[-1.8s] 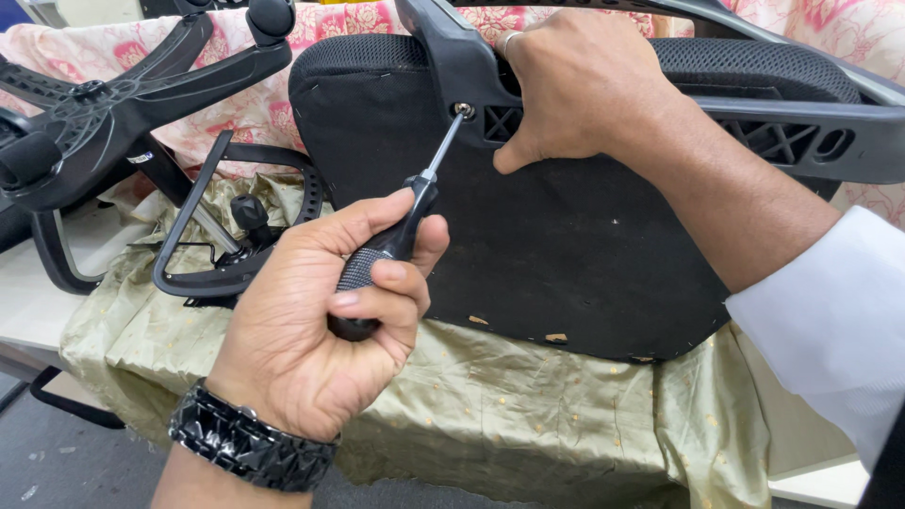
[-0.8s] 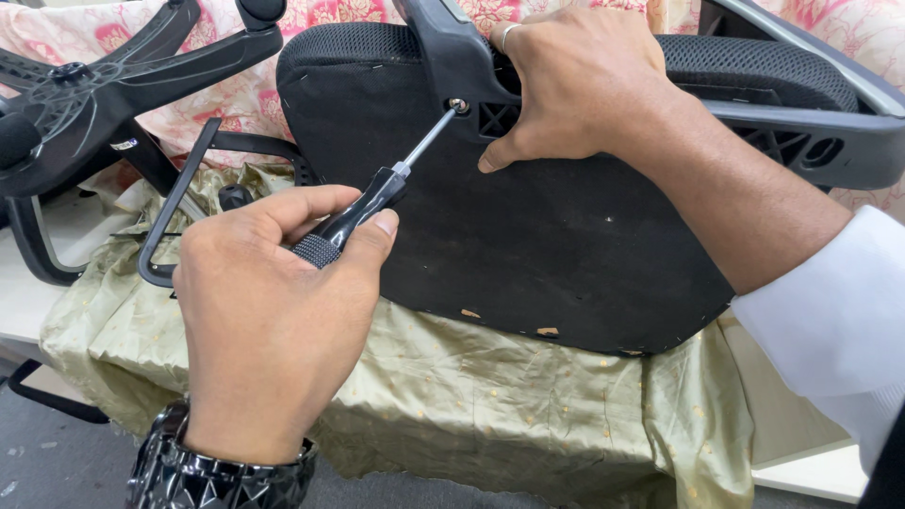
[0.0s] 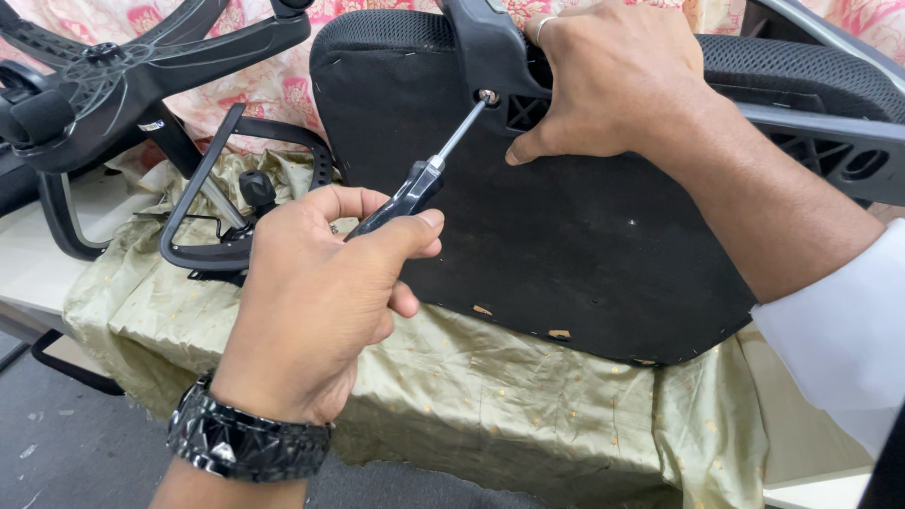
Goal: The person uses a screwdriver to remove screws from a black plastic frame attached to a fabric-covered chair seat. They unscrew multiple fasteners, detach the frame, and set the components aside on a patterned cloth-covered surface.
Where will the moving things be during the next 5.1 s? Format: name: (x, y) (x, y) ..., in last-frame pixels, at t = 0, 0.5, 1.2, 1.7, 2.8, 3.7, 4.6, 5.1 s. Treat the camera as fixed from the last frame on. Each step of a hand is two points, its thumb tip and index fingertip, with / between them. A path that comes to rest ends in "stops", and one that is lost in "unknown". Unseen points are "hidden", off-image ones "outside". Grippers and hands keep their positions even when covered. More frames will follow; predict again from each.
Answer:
black-handled screwdriver: (410, 195) (419, 188) (390, 203) (407, 204) (384, 202) (384, 205) (393, 214) (397, 211)
silver screw: (489, 98) (484, 102) (475, 107) (474, 106) (468, 110) (461, 111) stops
left hand: (429, 225)/(408, 218) (428, 202)/(399, 192) (392, 227)/(377, 214) (408, 216)/(408, 232) (387, 215)/(368, 204) (385, 228)/(372, 212) (398, 224)/(380, 215) (410, 238)/(381, 215)
right hand: (523, 157)/(575, 77) (519, 159)/(574, 76) (524, 167)/(555, 59) (520, 165)/(545, 49) (519, 167)/(533, 48) (515, 170)/(548, 58) stops

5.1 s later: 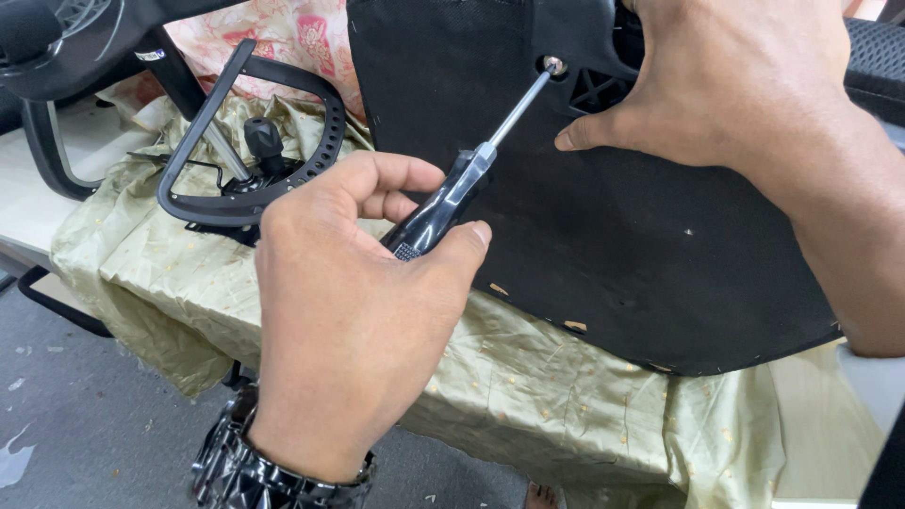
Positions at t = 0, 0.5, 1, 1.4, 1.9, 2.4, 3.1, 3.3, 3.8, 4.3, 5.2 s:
black-handled screwdriver: (458, 187) (465, 182) (463, 177) (455, 191) (452, 185) (452, 176) (454, 171) (460, 194) (449, 183) (464, 179) (477, 166)
silver screw: (554, 65) (550, 65) (548, 64) (548, 66) (549, 65) (551, 67) (547, 65) (547, 64) (556, 58) (578, 47) (593, 47)
left hand: (472, 222)/(436, 189) (457, 183)/(445, 210) (451, 177)/(431, 196) (477, 217)/(444, 205) (461, 208)/(438, 210) (458, 189)/(442, 189) (457, 186)/(452, 188) (448, 180)/(456, 206) (462, 205)/(454, 203) (472, 196)/(457, 208) (483, 192)/(461, 181)
right hand: (582, 143)/(644, 4) (581, 144)/outside (579, 143)/outside (581, 145)/(648, 2) (581, 144)/(649, 2) (582, 145)/outside (580, 144)/(656, 8) (580, 144)/(655, 1) (581, 145)/(663, 34) (585, 141)/(678, 39) (588, 141)/(678, 30)

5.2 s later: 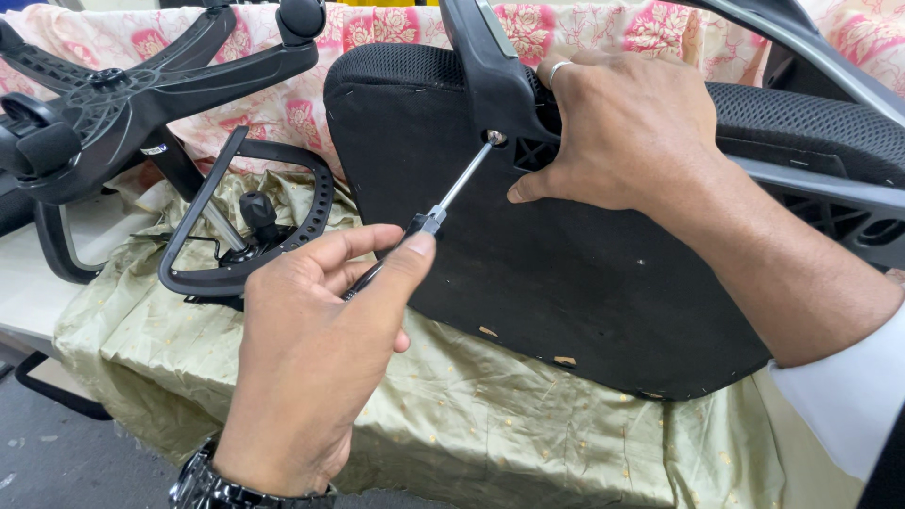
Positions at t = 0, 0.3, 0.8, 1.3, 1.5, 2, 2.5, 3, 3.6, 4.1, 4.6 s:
black-handled screwdriver: (417, 233) (413, 246) (409, 249) (412, 245) (421, 246) (418, 235) (409, 237) (401, 229) (400, 235) stops
left hand: (420, 255)/(409, 245) (428, 273)/(400, 235) (425, 258)/(404, 245) (423, 251)/(391, 243) (414, 252)/(402, 251) (412, 246)/(412, 255) (420, 257)/(402, 256) (405, 239)/(396, 247) (410, 258)/(394, 244) (395, 231)/(389, 235) (408, 250)/(380, 248)

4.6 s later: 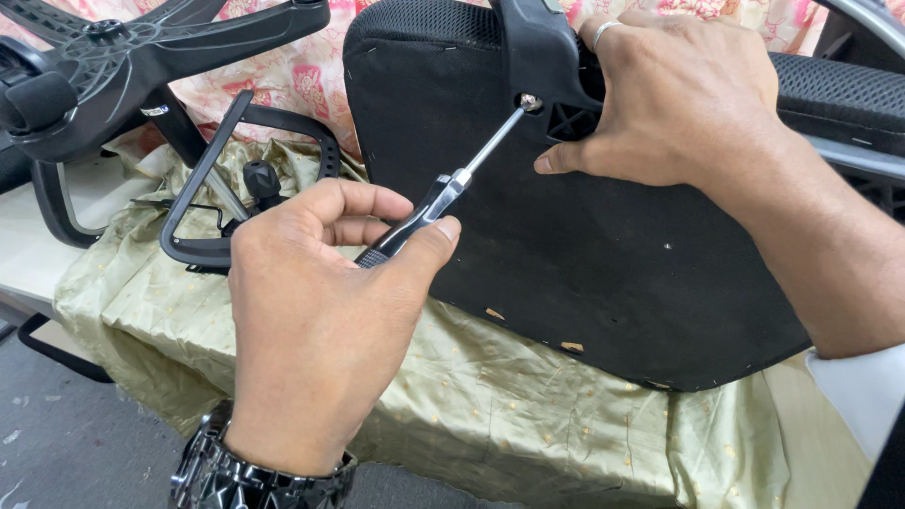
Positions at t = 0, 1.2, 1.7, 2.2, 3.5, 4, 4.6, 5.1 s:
black-handled screwdriver: (434, 206) (437, 218) (429, 211) (433, 215) (437, 217) (441, 220) stops
left hand: (443, 219)/(411, 217) (446, 243)/(402, 220) (416, 206)/(405, 222) (438, 237)/(412, 222) (441, 231)/(424, 224) (452, 236)/(430, 223) (444, 234)/(435, 231) (451, 242)/(438, 229)
right hand: (560, 170)/(621, 71) (550, 174)/(605, 54) (553, 174)/(608, 66) (554, 174)/(583, 38) (556, 175)/(596, 59) stops

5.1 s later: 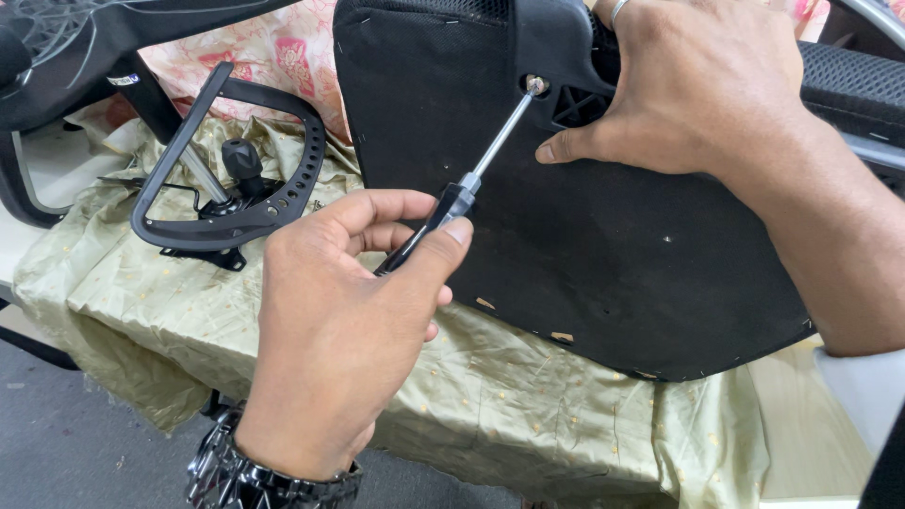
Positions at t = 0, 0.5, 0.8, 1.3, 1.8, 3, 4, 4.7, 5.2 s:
black-handled screwdriver: (448, 208) (462, 207) (461, 218) (443, 223) (495, 50) (526, 35) (517, 45) (533, 50) (532, 53)
left hand: (459, 229)/(441, 214) (461, 222)/(453, 239) (484, 231)/(471, 240) (468, 237)/(460, 264) (543, 79)/(508, 91) (550, 52)/(522, 103) (547, 57)/(516, 99) (546, 65)/(518, 99) (545, 69)/(517, 75)
right hand: (563, 161)/(613, 29) (559, 159)/(608, 23) (558, 158)/(609, 23) (557, 159)/(606, 21) (565, 149)/(627, 21) (567, 138)/(639, 41) (563, 134)/(630, 44) (569, 129)/(622, 21) (566, 129)/(637, 49)

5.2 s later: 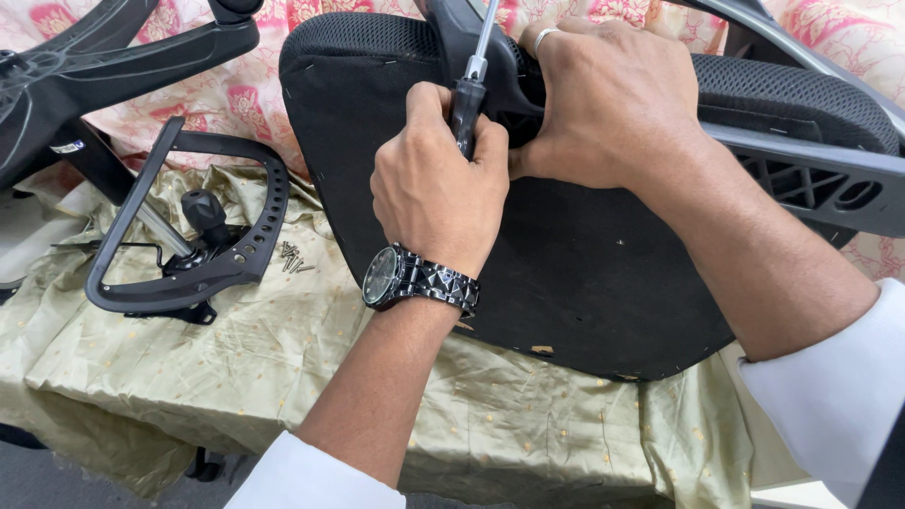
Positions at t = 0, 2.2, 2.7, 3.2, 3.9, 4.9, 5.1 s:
black-handled screwdriver: (468, 99) (462, 98) (468, 94) (472, 86) (458, 88) (455, 88) (459, 81)
left hand: (482, 112)/(457, 119) (476, 106)/(439, 89) (480, 106)/(450, 99) (475, 100)/(449, 94) (482, 100)/(458, 130) (485, 101)/(469, 138) (481, 95)/(466, 136)

